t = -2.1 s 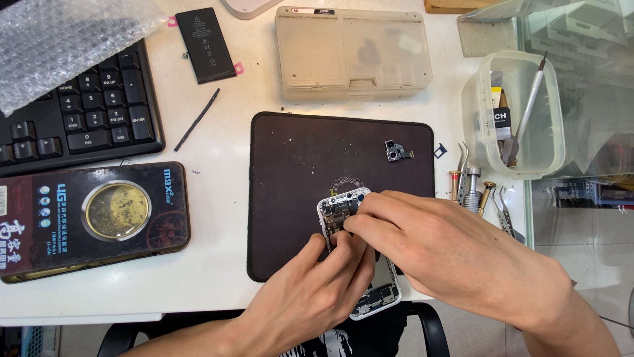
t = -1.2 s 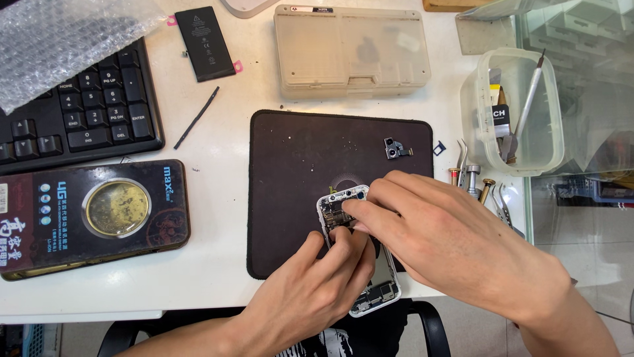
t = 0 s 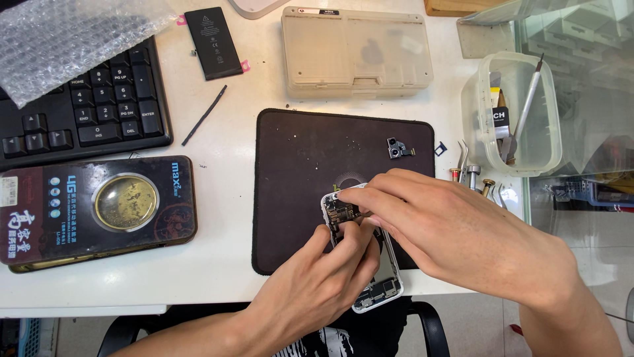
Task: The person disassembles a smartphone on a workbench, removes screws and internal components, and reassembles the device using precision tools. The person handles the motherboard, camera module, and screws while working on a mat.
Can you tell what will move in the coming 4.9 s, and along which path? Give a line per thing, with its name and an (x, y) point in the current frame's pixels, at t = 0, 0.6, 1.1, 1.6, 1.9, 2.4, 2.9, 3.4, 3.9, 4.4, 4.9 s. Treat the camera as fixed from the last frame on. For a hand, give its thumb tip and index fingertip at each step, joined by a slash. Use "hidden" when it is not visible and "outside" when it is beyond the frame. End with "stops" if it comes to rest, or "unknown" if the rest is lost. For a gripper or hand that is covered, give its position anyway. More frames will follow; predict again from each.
opened white smartphone: (362, 248) (362, 249) (361, 246) (361, 246) (361, 245) (362, 245) (361, 244) (362, 245) (372, 249) (386, 249) (382, 244)
gold screwdriver with blue band: hidden hidden hidden hidden hidden hidden hidden (515, 244) (412, 264) (429, 246) (392, 268)
left hand: (352, 279)/(363, 237) (352, 280)/(361, 236) (350, 280)/(360, 233) (349, 274)/(360, 231) (348, 271)/(361, 228) (352, 271)/(362, 228) (352, 270)/(358, 235) (352, 267)/(359, 232) (343, 286)/(337, 206) (353, 283)/(333, 192) (353, 282)/(333, 193)
right hand: (391, 223)/(353, 197) (375, 226)/(345, 198) (372, 228)/(343, 200) (377, 219)/(346, 192) (372, 221)/(348, 190) (404, 230)/(350, 205) (379, 225)/(351, 198) (497, 248)/(553, 173) (382, 305)/(409, 225) (420, 294)/(420, 217) (360, 293)/(370, 226)

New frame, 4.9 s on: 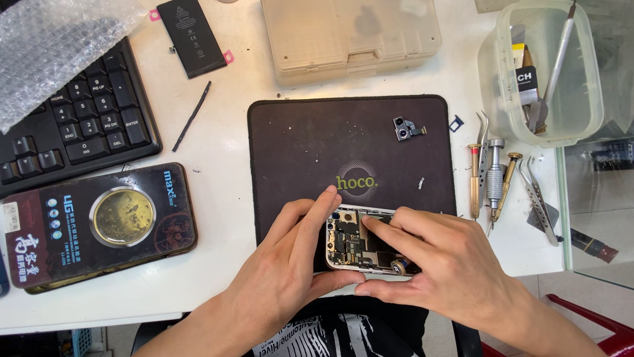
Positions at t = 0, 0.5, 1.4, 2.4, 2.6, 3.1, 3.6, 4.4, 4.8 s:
gold screwdriver with blue band: (398, 267) (393, 265) (391, 263) (390, 269) (395, 267) (444, 253) (430, 241) (417, 255) (420, 266)
left hand: (356, 282)/(328, 190) (355, 288)/(333, 195) (353, 289)/(337, 216) (347, 286)/(342, 218) (347, 285)/(341, 217) (345, 284)/(339, 216) (344, 286)/(339, 219) (345, 285)/(341, 219) (347, 283)/(339, 194)
right hand: (365, 293)/(373, 222) (364, 303)/(365, 217) (363, 297)/(368, 220) (361, 286)/(366, 220) (373, 283)/(378, 223) (393, 258)/(373, 228) (389, 251)/(366, 231) (384, 260)/(365, 228) (386, 273)/(369, 228)

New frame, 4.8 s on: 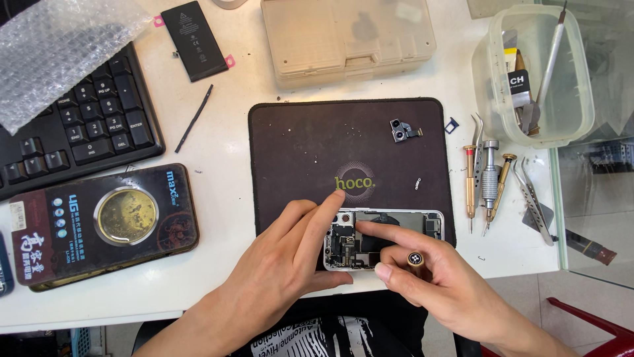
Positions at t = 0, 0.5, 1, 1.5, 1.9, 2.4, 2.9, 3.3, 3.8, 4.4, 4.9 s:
opened white smartphone: (384, 240) (380, 239) (375, 239) (373, 241) (375, 241) (374, 240) (379, 234) (376, 231) (378, 229) (367, 220) (362, 221)
gold screwdriver with blue band: (417, 264) (512, 217) (603, 249) (534, 216) (537, 202) (535, 197) (532, 191) stops
gold screwdriver with red band: (471, 184) (471, 184) (471, 184) (471, 184) (471, 184) (463, 161) (545, 143) (419, 101) (403, 102) (384, 164) (372, 171)
left hand: (344, 282)/(335, 194) (345, 282)/(328, 187) (340, 275)/(326, 192) (340, 279)/(322, 196) (341, 280)/(323, 197) (340, 282)/(322, 201) (346, 270)/(324, 213) (355, 270)/(324, 223) (356, 261)/(328, 223) (330, 217)/(319, 203) (330, 222)/(321, 211)
right hand: (383, 272)/(366, 228) (498, 219)/(448, 209) (608, 246)/(594, 219) (529, 214)/(526, 187) (525, 199)/(530, 173) (456, 174)/(471, 175) (564, 122)/(550, 131) (405, 113)/(434, 64) (388, 116)/(413, 59) (384, 176)/(385, 116) (374, 184)/(371, 124)

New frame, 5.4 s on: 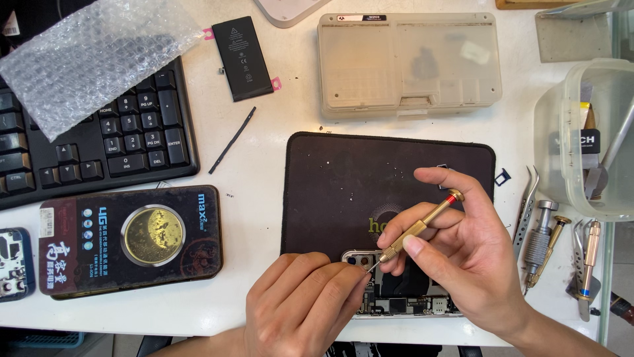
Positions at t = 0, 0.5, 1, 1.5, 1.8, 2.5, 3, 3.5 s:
opened white smartphone: (402, 285) (401, 284) (403, 286) (413, 295) stops
gold screwdriver with red band: (416, 229) (415, 229) (468, 271) (384, 320) (382, 316) (380, 312) (377, 311) (371, 314)
left hand: (364, 276)/(357, 271) (363, 274)/(356, 267) (357, 328)/(346, 241) (359, 331)/(351, 248) (357, 334)/(351, 254) (362, 333)/(350, 242) (362, 335)/(351, 244) (346, 339)/(348, 252)
right hand: (416, 239)/(418, 173) (413, 241)/(418, 175) (462, 277)/(507, 257) (380, 317)/(395, 339) (379, 312)/(387, 330) (379, 309)/(386, 323) (374, 311)/(379, 321) (353, 328)/(341, 327)

